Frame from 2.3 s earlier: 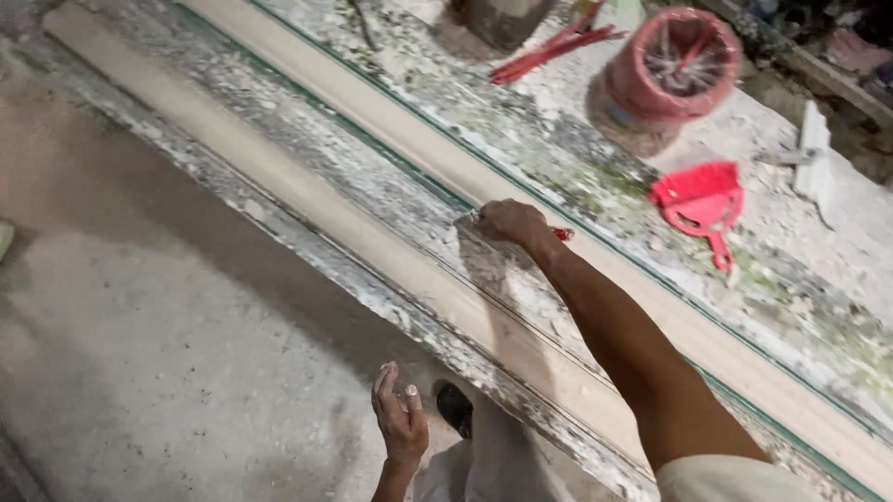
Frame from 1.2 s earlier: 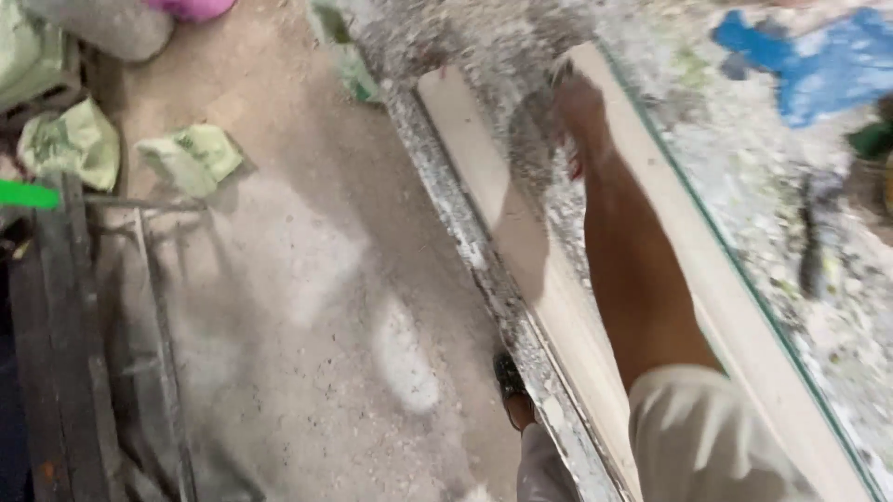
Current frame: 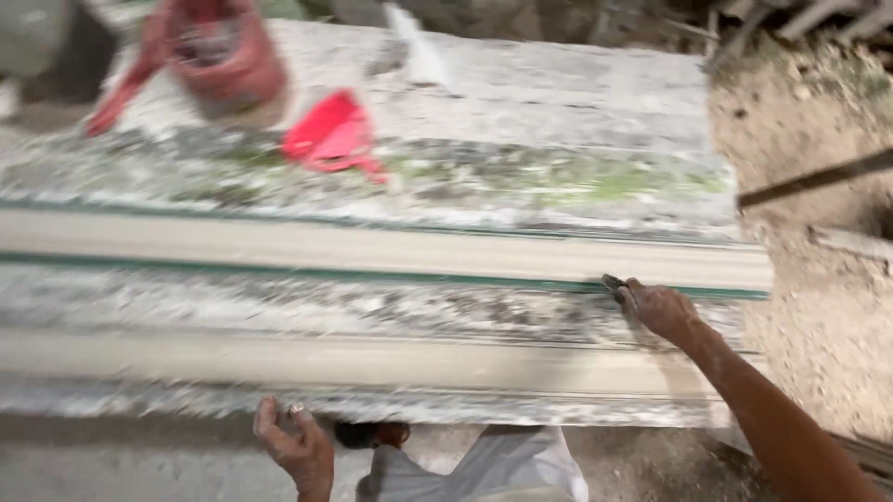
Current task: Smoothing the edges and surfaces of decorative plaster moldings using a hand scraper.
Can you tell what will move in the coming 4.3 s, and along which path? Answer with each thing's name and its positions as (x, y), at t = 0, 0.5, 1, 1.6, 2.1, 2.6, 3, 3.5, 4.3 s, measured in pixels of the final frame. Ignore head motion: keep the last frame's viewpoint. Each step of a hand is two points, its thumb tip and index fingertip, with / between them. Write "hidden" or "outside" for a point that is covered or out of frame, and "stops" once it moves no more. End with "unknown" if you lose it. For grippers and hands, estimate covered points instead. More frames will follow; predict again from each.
red-handled metal scraper: (642, 298) (829, 260) (687, 203) (729, 237) (756, 213) (795, 237) (736, 277) (773, 269) (787, 248)
left hand: (296, 408)/(269, 398) (488, 245)/(452, 233) (490, 237)/(455, 235) (489, 237)/(448, 239) (485, 242)/(451, 239) (498, 241)/(463, 232) (498, 241)/(466, 233) (490, 241)/(463, 231) (497, 239)/(463, 232)
right hand: (624, 293)/(633, 280) (809, 244)/(801, 222) (701, 183)/(682, 186) (727, 227)/(718, 230) (747, 213)/(738, 216) (772, 247)/(765, 242) (728, 278)/(722, 278) (760, 266)/(724, 245) (745, 260)/(740, 258)

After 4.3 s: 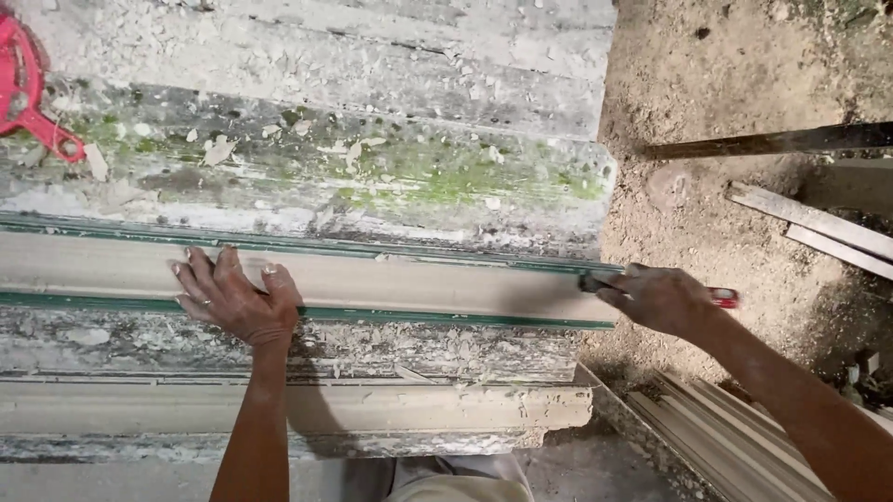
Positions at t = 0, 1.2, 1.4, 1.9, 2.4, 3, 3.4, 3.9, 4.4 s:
red-handled metal scraper: (649, 290) (275, 260) (499, 300) (18, 243) (189, 249) (149, 293) outside outside outside
left hand: (272, 266)/(227, 248) (152, 292)/(101, 283) (16, 271)/outside (13, 274)/outside outside outside outside outside outside
right hand: (600, 298)/(601, 287) (205, 290)/(231, 268) (444, 298)/(461, 277) outside/(9, 243) (154, 266)/(184, 239) (89, 280)/(148, 245) outside outside outside

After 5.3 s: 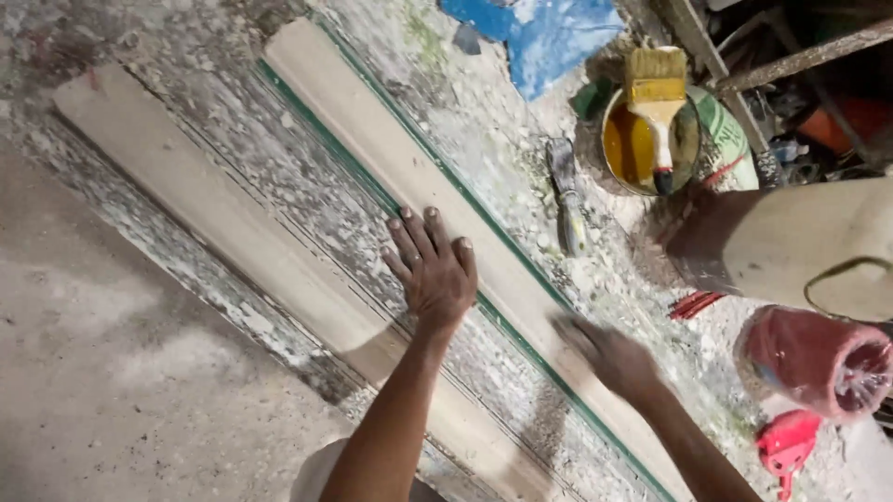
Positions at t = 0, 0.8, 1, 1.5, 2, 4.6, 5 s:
red-handled metal scraper: (600, 351) (483, 214) (499, 233) (472, 200) (361, 84) outside outside
left hand: (462, 236)/(429, 206) (341, 130)/(299, 104) (249, 14)/outside outside (273, 14)/outside unknown
right hand: (564, 337)/(559, 308) (441, 188)/(444, 178) (462, 210)/(458, 196) (448, 193)/(427, 172) (356, 97)/(360, 94) outside outside

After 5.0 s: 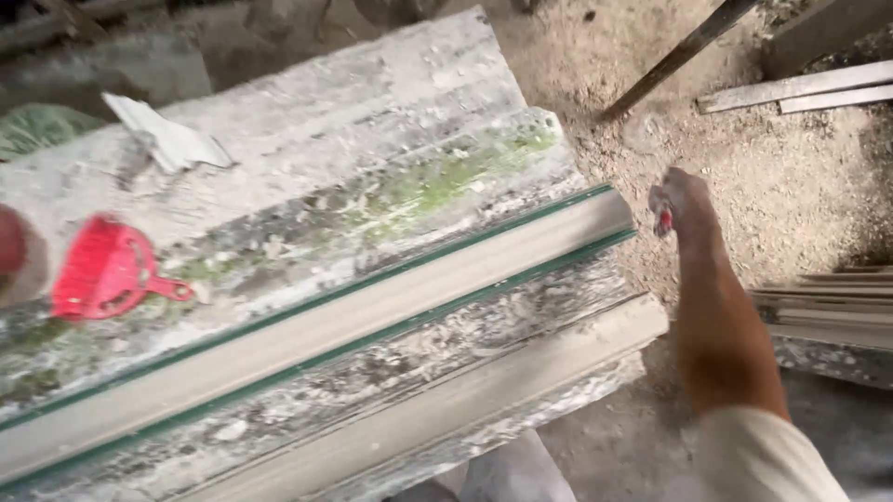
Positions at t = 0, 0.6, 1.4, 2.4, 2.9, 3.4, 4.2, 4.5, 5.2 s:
red-handled metal scraper: (666, 209) (591, 341) (605, 317) (485, 379) (402, 410) (349, 404) (574, 290) (562, 316) (276, 429)
left hand: (226, 460)/(186, 472) (301, 435)/(266, 450) (270, 479)/outside (268, 482)/outside outside (258, 495)/outside (261, 486)/outside (265, 480)/outside outside
right hand: (658, 177)/(652, 187) (569, 357)/(562, 354) (567, 345)/(574, 329) (458, 404)/(457, 382) (380, 443)/(384, 416) (315, 422)/(334, 394) (552, 308)/(572, 291) (534, 334)/(559, 315) (253, 461)/(284, 431)

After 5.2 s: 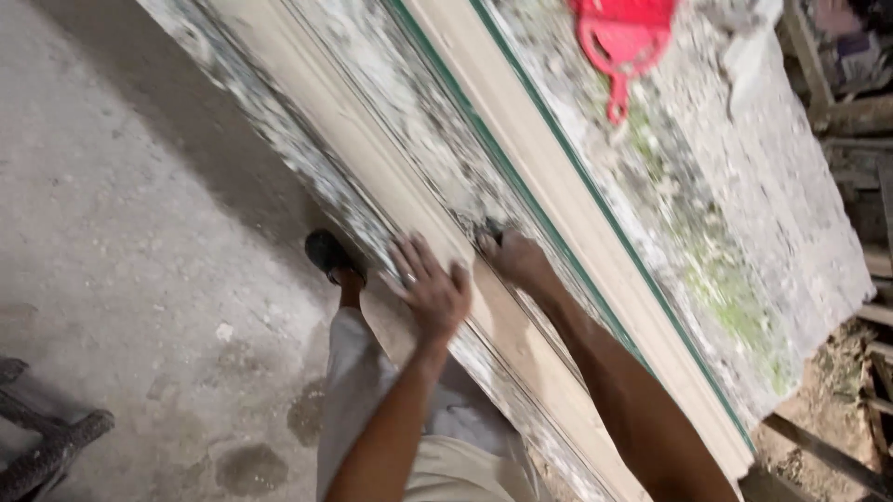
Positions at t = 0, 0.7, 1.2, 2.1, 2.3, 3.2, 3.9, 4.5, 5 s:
red-handled metal scraper: (508, 248) (523, 302) outside outside outside (317, 23) outside outside outside
left hand: (459, 258)/(416, 231) outside outside outside outside outside outside outside outside
right hand: (476, 238)/(495, 250) (503, 284)/(498, 260) outside outside outside outside/(324, 30) outside outside outside

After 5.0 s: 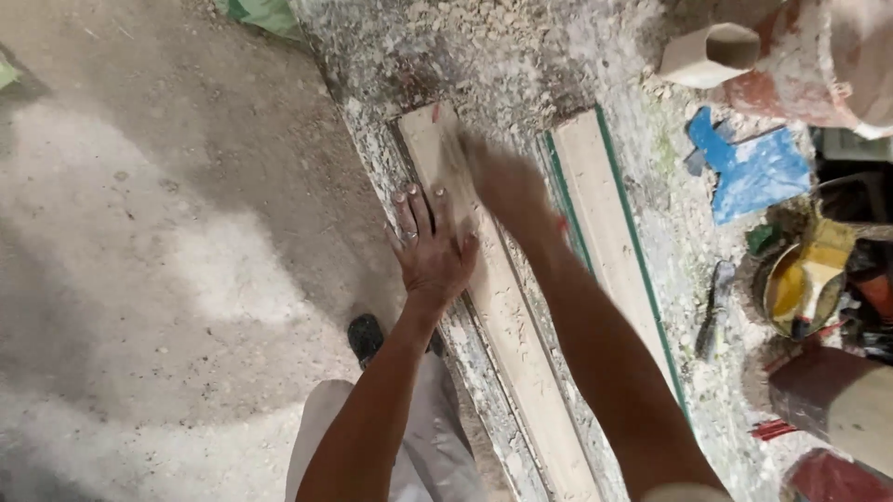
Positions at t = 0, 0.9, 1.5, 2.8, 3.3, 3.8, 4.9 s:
red-handled metal scraper: (505, 181) (559, 350) (575, 374) outside (591, 450) outside outside
left hand: (470, 231)/(442, 188) (473, 225)/(438, 187) (476, 232)/(441, 195) (363, 271)/(372, 259) unknown
right hand: (472, 159)/(474, 148) (537, 322)/(543, 331) (549, 353)/(549, 339) outside/(608, 494) (583, 454)/(588, 436) outside outside

